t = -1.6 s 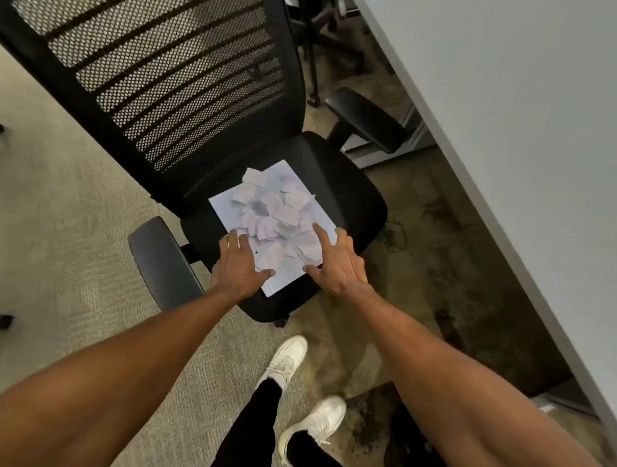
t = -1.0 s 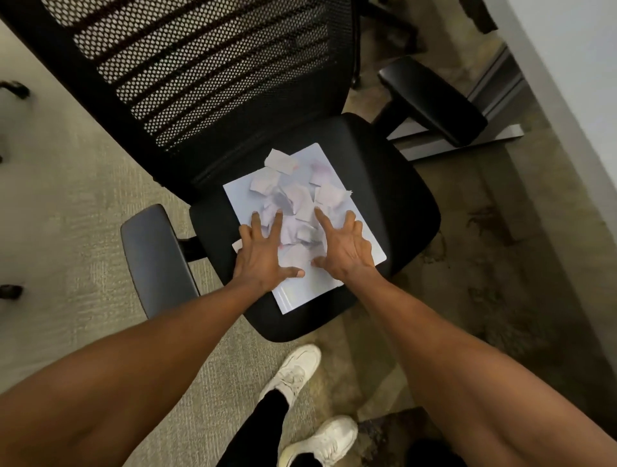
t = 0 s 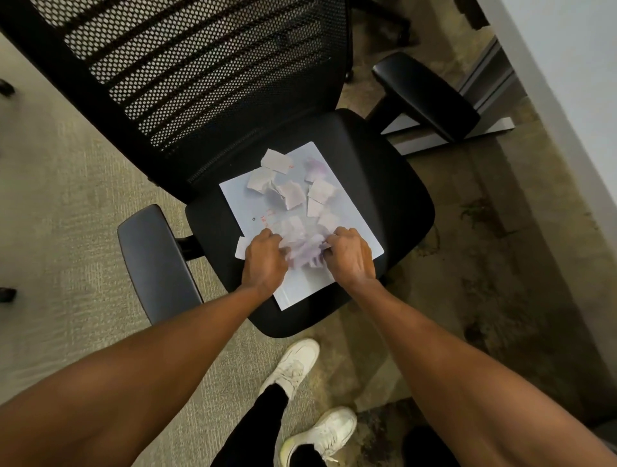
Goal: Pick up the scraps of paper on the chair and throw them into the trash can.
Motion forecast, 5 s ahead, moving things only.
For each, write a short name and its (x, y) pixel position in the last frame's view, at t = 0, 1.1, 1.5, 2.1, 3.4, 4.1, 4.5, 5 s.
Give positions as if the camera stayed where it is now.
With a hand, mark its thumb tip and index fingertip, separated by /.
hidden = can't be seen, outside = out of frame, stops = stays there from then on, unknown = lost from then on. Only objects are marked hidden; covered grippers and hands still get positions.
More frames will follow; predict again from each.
bunch of white paper scraps: (292, 249) (273, 241) (265, 241) (292, 256) outside outside outside hidden
bunch of white paper scraps: (313, 250) (293, 253) (310, 238) (329, 252) outside outside outside hidden
left hand: (282, 251)/(278, 253) (275, 260)/(266, 257) (266, 252)/(254, 245) (292, 267)/(281, 267) outside outside outside outside
right hand: (331, 251)/(330, 248) (296, 268)/(297, 237) (315, 257)/(310, 253) (340, 262)/(339, 253) outside outside outside outside

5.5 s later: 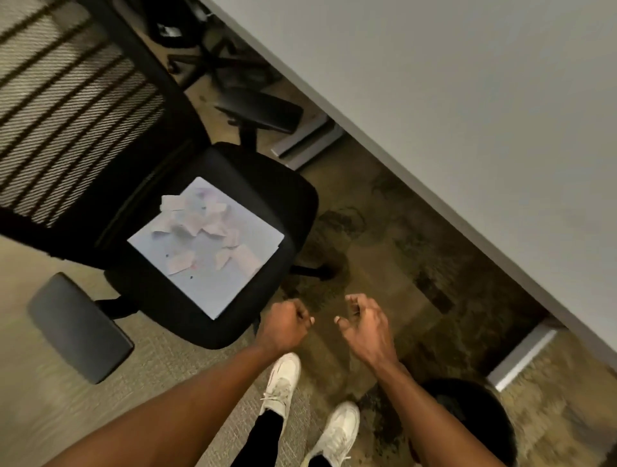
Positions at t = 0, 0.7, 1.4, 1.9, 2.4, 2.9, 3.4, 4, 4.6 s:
small bunch of white paper scraps: (190, 223) (190, 223) (190, 232) (193, 241) (188, 242) (189, 244) (191, 254) (311, 285) (439, 386)
bunch of crumpled paper scraps: (236, 256) (236, 256) (213, 245) (214, 248) (211, 246) (211, 246) (223, 260) (332, 320) (450, 427)
left hand: (312, 320)/(305, 324) (196, 263)/(161, 226) (194, 257)/(188, 234) (191, 263)/(189, 252) (186, 264)/(189, 252) (184, 264)/(185, 257) (182, 267)/(186, 262) (299, 304)/(308, 298) (429, 396)/(438, 397)
right hand: (336, 319)/(346, 299) (208, 275)/(219, 226) (204, 251)/(204, 232) (211, 253)/(215, 244) (194, 253)/(203, 236) (208, 247)/(210, 234) (218, 259)/(221, 253) (328, 316)/(333, 319) (447, 425)/(454, 433)

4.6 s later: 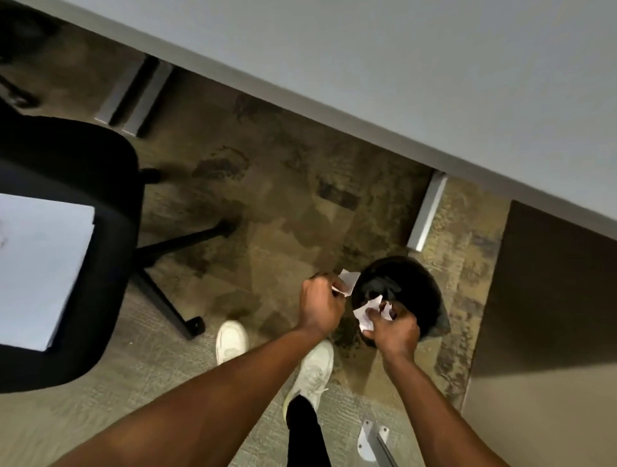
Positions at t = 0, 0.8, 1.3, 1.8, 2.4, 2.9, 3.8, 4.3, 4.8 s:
small bunch of white paper scraps: (347, 282) (386, 283) (384, 292) hidden hidden hidden hidden hidden hidden
bunch of crumpled paper scraps: (372, 312) (411, 309) (393, 304) hidden hidden hidden hidden hidden hidden
pair of white paper scraps: outside outside outside outside outside outside outside outside (22, 251)
bunch of white and pinkish paper scraps: outside outside outside outside outside outside outside (10, 255) (77, 252)
left hand: (338, 296)/(347, 293) (413, 311)/(402, 292) (377, 329)/(369, 316) (262, 276)/(257, 281) (14, 256)/(14, 259) outside outside outside (0, 259)/outside
right hand: (368, 312)/(375, 316) (417, 303)/(438, 304) (389, 314)/(404, 309) (277, 273)/(282, 267) (45, 251)/(41, 219) outside outside (13, 255)/outside (72, 258)/(54, 249)

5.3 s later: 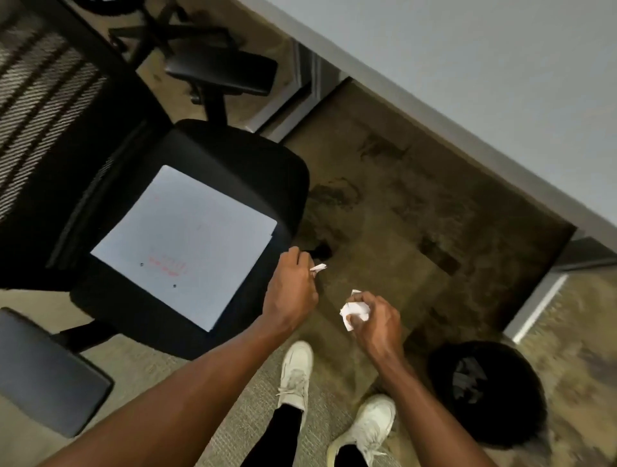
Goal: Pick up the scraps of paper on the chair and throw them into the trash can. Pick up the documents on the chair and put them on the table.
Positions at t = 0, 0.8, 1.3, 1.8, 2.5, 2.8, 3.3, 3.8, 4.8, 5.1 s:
pair of white paper scraps: (317, 269) (458, 396) (481, 408) (486, 379) (486, 379) hidden hidden hidden hidden hidden
bunch of white and pinkish paper scraps: (354, 311) (499, 422) (528, 428) (520, 393) (520, 393) hidden hidden hidden hidden hidden
white documents with red print: (186, 246) (186, 246) (186, 246) (186, 246) (186, 246) (186, 246) (186, 246) (200, 246) (225, 238) (242, 227)
left hand: (309, 273)/(310, 266) (473, 401)/(463, 395) (498, 408)/(478, 396) (516, 417)/(491, 393) (494, 395)/(478, 397) (445, 374)/(436, 377) (291, 277)/(291, 283) (186, 268)/(178, 268) (135, 261)/(121, 261) (136, 250)/(123, 250)
right hand: (352, 323)/(347, 306) (487, 418)/(494, 414) (526, 427)/(534, 422) (533, 420)/(536, 413) (505, 414)/(506, 416) (454, 371)/(454, 381) (339, 280)/(340, 276) (252, 238)/(270, 205) (291, 253)/(298, 226) (330, 278)/(344, 247)

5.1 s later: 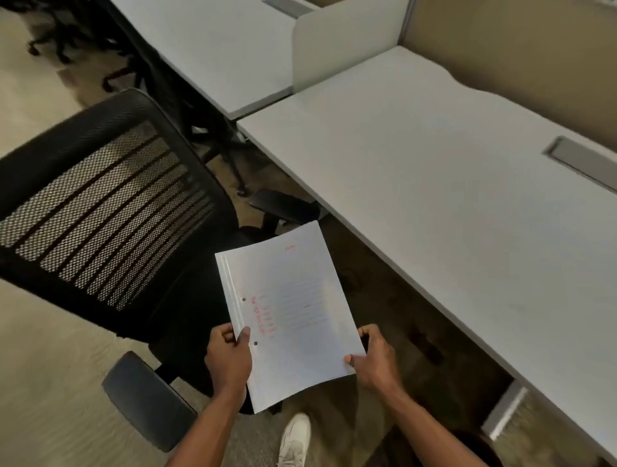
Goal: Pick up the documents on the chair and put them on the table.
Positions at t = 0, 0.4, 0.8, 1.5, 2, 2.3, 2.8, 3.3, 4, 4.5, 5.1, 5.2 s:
white documents with red print: (288, 314) (327, 321) (379, 313) (440, 277) (486, 238) (496, 218) (498, 168) (502, 131) (504, 133) stops
left hand: (246, 329)/(238, 327) (274, 320)/(270, 312) (325, 286)/(325, 275) (394, 242)/(396, 230) (446, 200)/(445, 193) (458, 184)/(459, 177) (468, 134)/(469, 127) (474, 106)/(475, 97) (475, 110)/(472, 102) (478, 115)/(470, 109) (482, 119)/(471, 110) (483, 117)/(472, 105)
right hand: (348, 358)/(357, 341) (376, 395)/(391, 360) (425, 351)/(450, 329) (490, 310)/(515, 292) (549, 266)/(562, 244) (556, 243)/(566, 223) (537, 190)/(561, 176) (530, 146)/(556, 140) (525, 149)/(547, 142) (528, 153)/(549, 144) (523, 159)/(536, 149) (526, 154)/(541, 147)

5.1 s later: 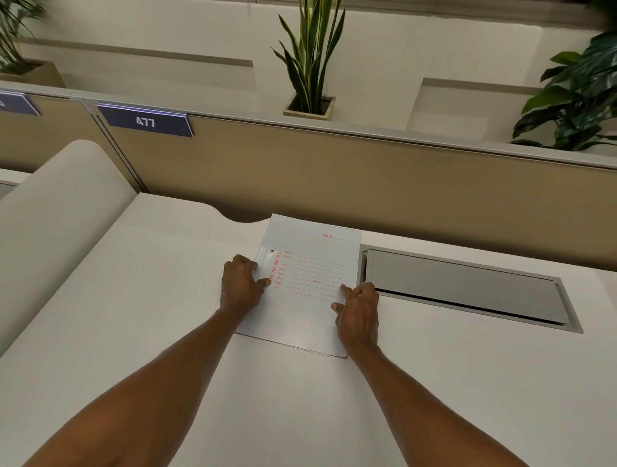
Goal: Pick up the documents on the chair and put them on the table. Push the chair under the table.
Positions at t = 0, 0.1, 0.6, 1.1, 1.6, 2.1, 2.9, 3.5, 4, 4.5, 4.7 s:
left hand: (270, 281)/(253, 269) (269, 280)/(251, 264) (270, 319)/(265, 329) outside outside outside outside unknown
right hand: (338, 313)/(343, 292) (337, 308)/(346, 288) (356, 356)/(368, 333) outside outside outside outside unknown

